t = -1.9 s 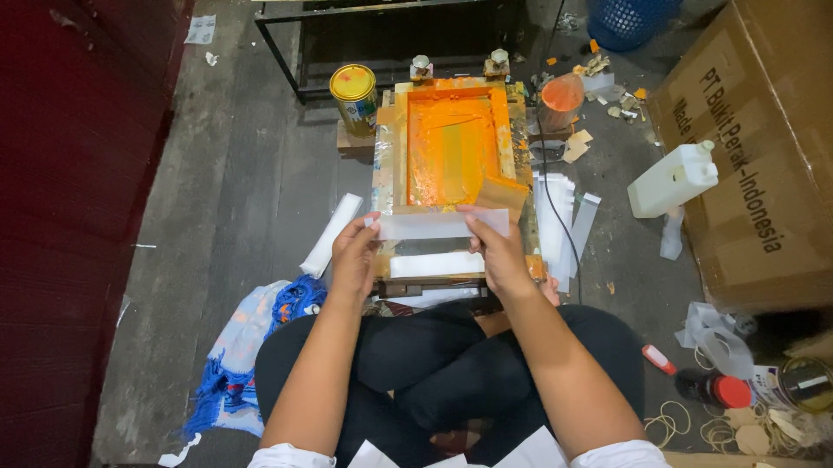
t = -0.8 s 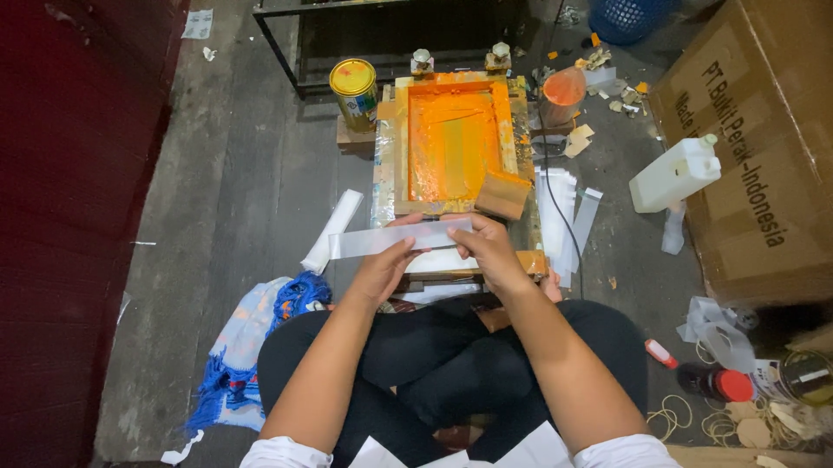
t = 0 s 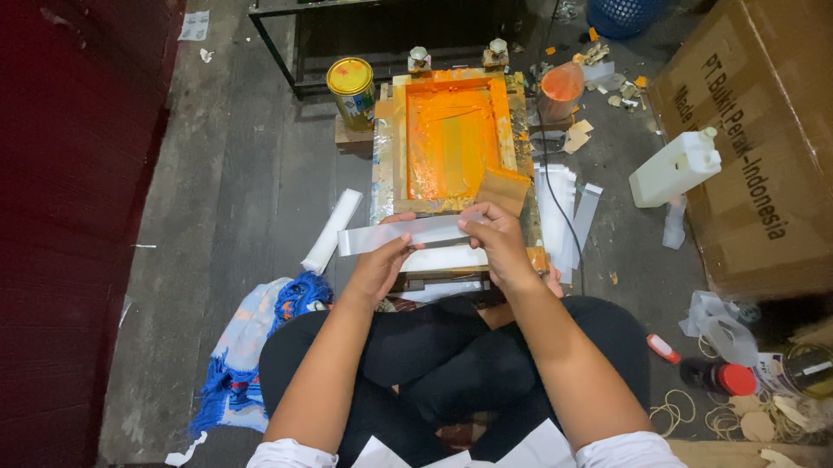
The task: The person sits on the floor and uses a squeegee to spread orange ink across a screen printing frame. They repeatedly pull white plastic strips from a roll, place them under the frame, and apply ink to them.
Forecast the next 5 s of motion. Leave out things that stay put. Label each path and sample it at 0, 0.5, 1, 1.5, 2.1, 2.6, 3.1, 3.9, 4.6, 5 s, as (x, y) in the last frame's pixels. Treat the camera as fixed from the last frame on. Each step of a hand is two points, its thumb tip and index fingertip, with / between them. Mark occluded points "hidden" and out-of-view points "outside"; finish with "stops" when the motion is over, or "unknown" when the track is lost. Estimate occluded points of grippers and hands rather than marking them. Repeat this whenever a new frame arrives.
translucent white plastic strip: (409, 233) (429, 215) (434, 207) (438, 209) (451, 204) (453, 207) (458, 208) (495, 229) (482, 229) (457, 224)
left hand: (410, 235)/(412, 215) (389, 225)/(385, 210) (378, 220)/(375, 210) (378, 222)/(372, 215) (382, 229)/(384, 207) (389, 226)/(384, 209) (396, 227)/(388, 210) (423, 243)/(422, 223) (420, 237)/(414, 225) (397, 225)/(392, 217)
right hand: (458, 225)/(461, 215) (489, 205)/(490, 198) (496, 207)/(494, 198) (501, 209)/(494, 198) (502, 203)/(512, 188) (501, 200)/(508, 184) (492, 199)/(493, 201) (434, 227)/(440, 238) (447, 229)/(440, 218) (455, 217)/(451, 215)

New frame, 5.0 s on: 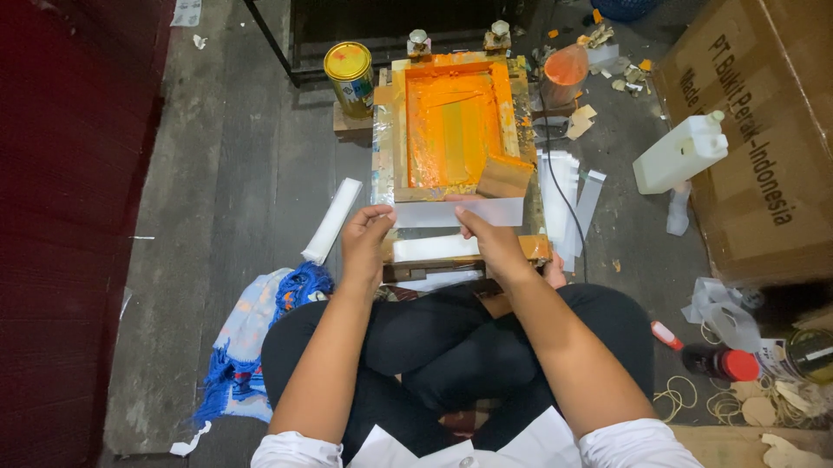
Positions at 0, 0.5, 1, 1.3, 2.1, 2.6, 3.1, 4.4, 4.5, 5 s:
translucent white plastic strip: (457, 213) (428, 210) (417, 207) (417, 206) (414, 204) (410, 213) (419, 218) (444, 201) (441, 209) (443, 237)
left hand: (396, 215)/(391, 208) (374, 206)/(359, 202) (365, 206)/(347, 198) (365, 206)/(347, 195) (360, 204)/(348, 190) (403, 220)/(395, 196) (415, 228)/(409, 201) (432, 257)/(439, 234) (430, 257)/(436, 234) (428, 268)/(436, 245)
right hand: (455, 207)/(451, 204) (465, 202)/(461, 193) (470, 200)/(464, 190) (471, 201)/(465, 189) (477, 197)/(471, 186) (465, 206)/(462, 195) (457, 213)/(460, 201) (469, 153)/(468, 135) (473, 155)/(473, 133) (481, 198)/(475, 150)

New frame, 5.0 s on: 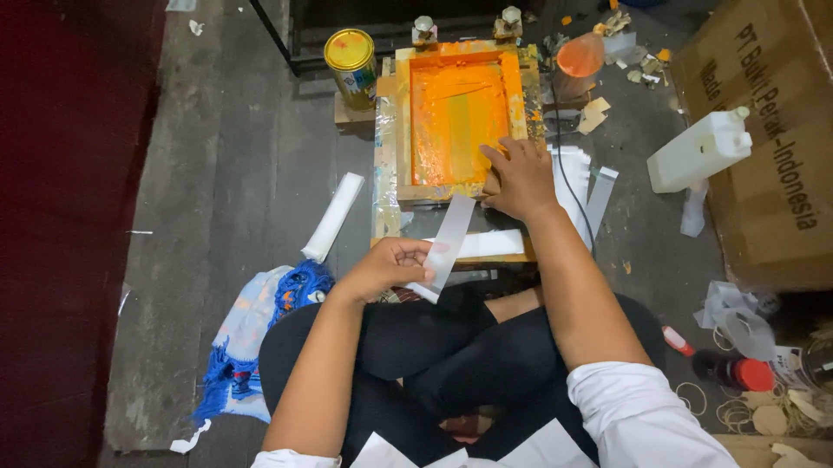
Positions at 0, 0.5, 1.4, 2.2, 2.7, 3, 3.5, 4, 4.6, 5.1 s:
translucent white plastic strip: (446, 244) (444, 245) (450, 178) (452, 180) hidden hidden hidden hidden hidden hidden
wooden screen printing frame with orange ink: (459, 122) (459, 103) (454, 89) (452, 96) (464, 119) (461, 128) stops
wooden squeegee: (497, 175) (513, 138) (516, 104) (508, 121) (511, 171) (504, 189) (510, 211) (498, 203) (462, 148) (460, 179)
left hand: (431, 277)/(439, 252) (434, 269)/(439, 245) (469, 239)/(458, 211) (469, 239)/(462, 209) (421, 232)/(420, 207) (409, 229)/(400, 206) (409, 233)/(396, 213) (420, 229)/(407, 205) (423, 218)/(409, 190) (423, 223)/(409, 194)
right hand: (487, 201)/(482, 151) (486, 169)/(495, 136) (484, 141)/(507, 104) (480, 161)/(500, 122) (492, 196)/(494, 152) (488, 204)/(493, 160) (515, 211)/(497, 182) (512, 205)/(497, 183) (486, 163)/(469, 146) (479, 194)/(463, 179)

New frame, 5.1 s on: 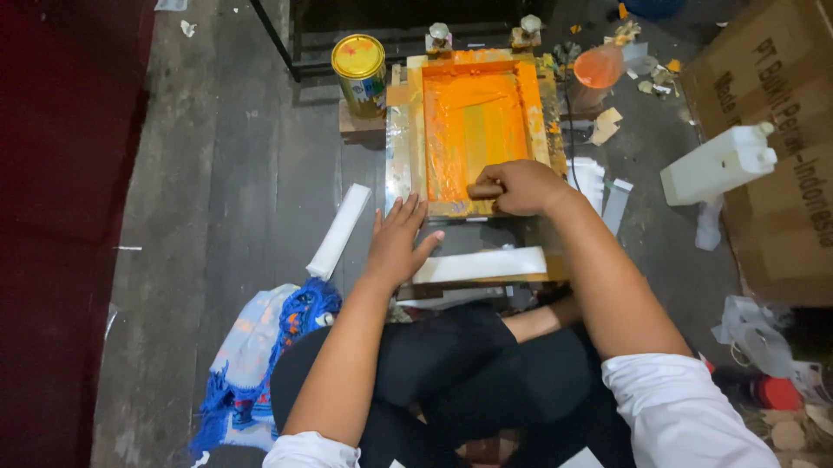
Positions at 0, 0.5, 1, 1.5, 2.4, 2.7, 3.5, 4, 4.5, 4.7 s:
wooden squeegee: (491, 191) (487, 143) (484, 180) (487, 162) (488, 176) (489, 153) (485, 185) (485, 159) (482, 192) (483, 177)
left hand: (442, 234)/(425, 202) (443, 232)/(426, 200) (444, 238)/(427, 203) (446, 241)/(433, 207) (451, 243)/(436, 210) (439, 232)/(424, 200) (451, 250)/(438, 218) (441, 233)/(425, 203) (451, 251)/(436, 218) (450, 251)/(436, 219)
right hand: (501, 205)/(483, 188) (502, 155)/(488, 133) (499, 189)/(481, 168) (502, 172)/(492, 152) (506, 183)/(489, 169) (503, 165)/(491, 141) (500, 194)/(486, 178) (495, 171)/(483, 149) (493, 201)/(479, 185) (500, 182)/(484, 170)

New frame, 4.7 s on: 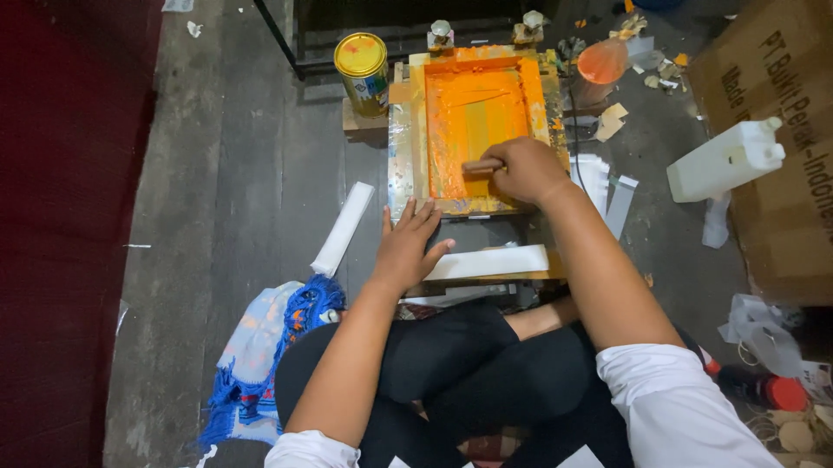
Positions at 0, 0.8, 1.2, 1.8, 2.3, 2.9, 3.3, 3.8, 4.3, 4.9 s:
wooden squeegee: (487, 168) (487, 191) (487, 170) (487, 168) (490, 194) (490, 194) (486, 162) (485, 172) (484, 178) (483, 166)
right hand: (504, 173)/(488, 160) (499, 199)/(483, 182) (504, 174)/(488, 160) (498, 179)/(484, 156) (506, 204)/(487, 187) (505, 204)/(491, 197) (500, 172)/(485, 155) (496, 183)/(482, 162) (498, 186)/(493, 189) (494, 176)/(478, 158)

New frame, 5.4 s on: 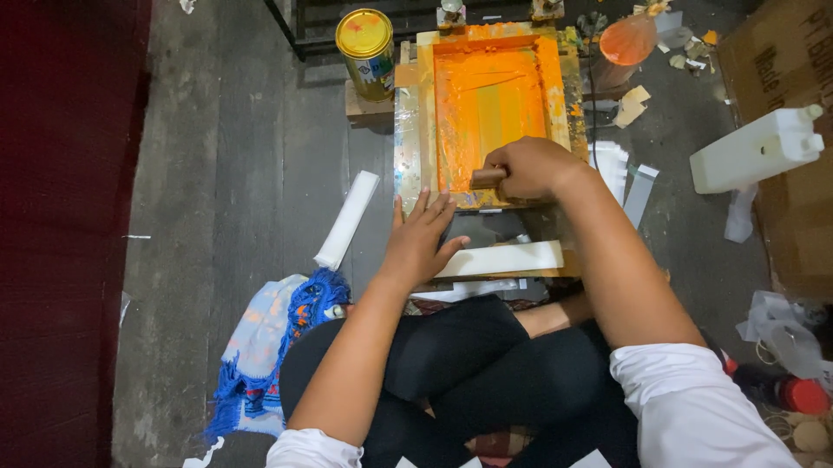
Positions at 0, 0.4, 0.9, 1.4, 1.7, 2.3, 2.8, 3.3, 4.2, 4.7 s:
wooden squeegee: (493, 178) (494, 143) (494, 154) (493, 163) (495, 136) (496, 153) (493, 178) (495, 149) (494, 166) (493, 145)
left hand: (468, 240)/(453, 203) (459, 231)/(444, 195) (456, 225)/(439, 193) (466, 237)/(454, 202) (464, 233)/(450, 200) (451, 222)/(433, 192) (454, 224)/(436, 193) (451, 221)/(434, 191) (464, 235)/(451, 200) (451, 224)/(432, 192)
right hand: (512, 187)/(499, 183) (509, 151)/(496, 138) (507, 165)/(492, 145) (508, 168)/(499, 165) (511, 147)/(498, 131) (509, 166)/(494, 144) (510, 188)/(499, 178) (509, 160)/(499, 147) (507, 176)/(494, 166) (505, 160)/(492, 134)

